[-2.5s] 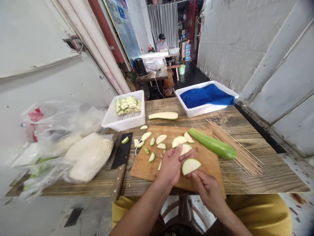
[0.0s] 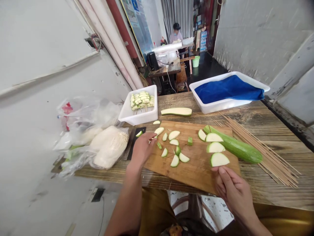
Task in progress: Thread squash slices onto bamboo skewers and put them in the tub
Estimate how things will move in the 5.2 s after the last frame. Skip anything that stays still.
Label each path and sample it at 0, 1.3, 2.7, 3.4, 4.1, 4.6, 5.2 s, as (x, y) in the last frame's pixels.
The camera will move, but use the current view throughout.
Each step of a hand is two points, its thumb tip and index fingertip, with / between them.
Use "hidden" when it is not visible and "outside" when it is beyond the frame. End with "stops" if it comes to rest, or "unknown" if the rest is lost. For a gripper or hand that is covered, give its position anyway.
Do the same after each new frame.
bamboo skewer: (218, 153) (219, 154) (221, 153) (211, 159) (200, 157) stops
half-moon squash slice: (219, 159) (221, 160) (223, 160) (213, 166) (204, 164) stops
half-moon squash slice: (216, 147) (218, 148) (219, 147) (210, 153) (198, 153) stops
half-moon squash slice: (214, 138) (216, 138) (218, 137) (207, 142) (193, 143) stops
small squash slice: (174, 142) (174, 142) (174, 142) (184, 128) stops
right hand: (218, 169)/(214, 170) (219, 171)/(214, 169) (222, 171)/(216, 171) (213, 176)/(207, 177) (205, 173)/(199, 175) (205, 173)/(200, 176) (205, 173)/(200, 177)

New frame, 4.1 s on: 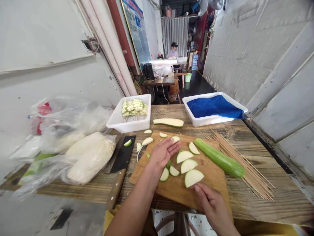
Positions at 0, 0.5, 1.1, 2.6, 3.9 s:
bamboo skewer: (190, 170) (190, 171) (190, 171) (193, 172) (199, 174)
half-moon squash slice: (194, 178) (194, 177) (193, 178) (195, 178) (205, 182)
half-moon squash slice: (188, 166) (188, 166) (188, 166) (191, 166) (195, 168)
small squash slice: (175, 140) (175, 140) (176, 140) (184, 146) (185, 151)
left hand: (174, 140)/(173, 139) (174, 141)/(173, 140) (175, 141)/(175, 140) (183, 143)/(181, 144) (178, 146)/(181, 146)
right hand: (195, 188)/(189, 190) (196, 188)/(190, 192) (195, 188)/(190, 193) (198, 186)/(190, 193) (208, 188)/(204, 197)

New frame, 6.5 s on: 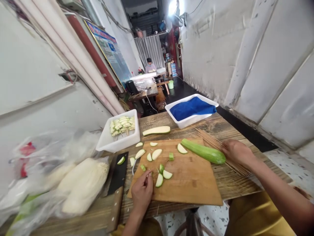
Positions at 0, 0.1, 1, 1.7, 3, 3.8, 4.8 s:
bamboo skewer: hidden hidden (203, 131) (196, 175) (170, 172) (172, 168) (172, 167)
half-moon squash slice: (156, 154) (156, 154) (156, 154) (160, 152) (152, 152) (162, 152) (165, 154)
left hand: (150, 175)/(151, 170) (148, 174)/(150, 169) (147, 163)/(147, 156) (161, 153)/(160, 148) (151, 150)/(152, 148) (161, 148)/(162, 147) (165, 151)/(166, 151)

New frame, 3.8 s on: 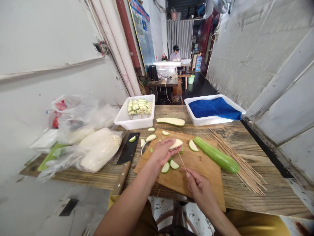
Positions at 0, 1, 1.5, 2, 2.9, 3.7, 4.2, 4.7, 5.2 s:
bamboo skewer: (183, 162) (184, 162) (183, 161) (184, 161) (189, 167) (216, 161) (215, 163) (192, 167) (185, 164)
half-moon squash slice: (176, 144) (179, 147) (180, 146) (182, 148) (184, 152) (218, 166) (217, 169) (195, 173) (190, 173)
half-moon squash slice: (193, 146) (193, 146) (193, 146) (193, 146) (193, 146) (193, 146) (191, 138) (176, 137) (174, 140)
left hand: (176, 140)/(177, 140) (179, 144)/(180, 144) (178, 139)/(180, 143) (181, 142)/(183, 145) (183, 146)/(184, 148) (200, 151)/(190, 139) (198, 147)/(194, 132) (176, 138)/(178, 131) (172, 138)/(174, 136)
right hand: (186, 174)/(180, 169) (185, 169)/(178, 167) (185, 169)/(178, 168) (185, 168)/(179, 168) (192, 177)/(186, 182) (220, 178)/(214, 179) (221, 181)/(212, 182) (199, 185)/(193, 187) (195, 188)/(190, 189)

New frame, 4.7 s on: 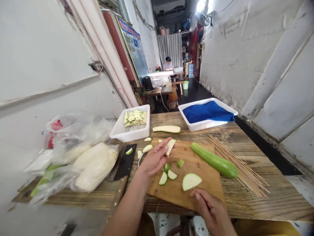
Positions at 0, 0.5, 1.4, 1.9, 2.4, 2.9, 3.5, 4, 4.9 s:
bamboo skewer: (188, 176) (181, 173) (183, 174) (183, 175) (184, 175) (186, 175) (188, 170) (188, 170) (207, 160)
half-moon squash slice: (191, 182) (187, 183) (189, 185) (190, 185) (191, 186) (192, 185) (192, 180) (192, 180) (208, 165)
half-moon squash slice: (170, 146) (168, 149) (170, 150) (170, 150) (173, 152) (177, 155) (181, 157) (183, 157) (205, 156)
left hand: (170, 147)/(172, 139) (166, 147)/(168, 144) (167, 147)/(170, 145) (168, 148)/(172, 146) (171, 150)/(174, 147) (176, 153)/(178, 152) (181, 156)/(182, 155) (181, 152)/(184, 151) (157, 160)/(158, 157)
right hand: (197, 195)/(191, 197) (192, 199)/(187, 200) (194, 201)/(190, 201) (195, 201)/(190, 201) (195, 201)/(189, 199) (195, 201)/(189, 199) (194, 195)/(189, 196) (195, 195)/(189, 192) (210, 177)/(206, 177)

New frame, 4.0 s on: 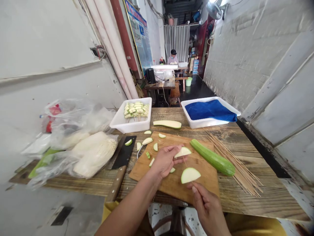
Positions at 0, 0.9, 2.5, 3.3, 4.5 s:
bamboo skewer: (187, 165) (206, 158) (204, 157) (190, 166) (189, 165)
half-moon squash slice: (190, 175) (207, 162) (205, 162) (194, 177) (196, 181)
half-moon squash slice: (183, 152) (205, 153) (202, 153) (190, 166) (190, 170)
half-moon squash slice: (147, 141) (147, 141) (149, 133) (175, 142) (178, 147)
left hand: (182, 148)/(185, 147) (157, 153)/(158, 150) (151, 137)/(153, 133) (173, 143)/(174, 140) (177, 147)/(179, 144)
right hand: (193, 189)/(186, 186) (208, 174)/(204, 173) (206, 175)/(202, 172) (201, 191)/(194, 188) (202, 196)/(193, 192)

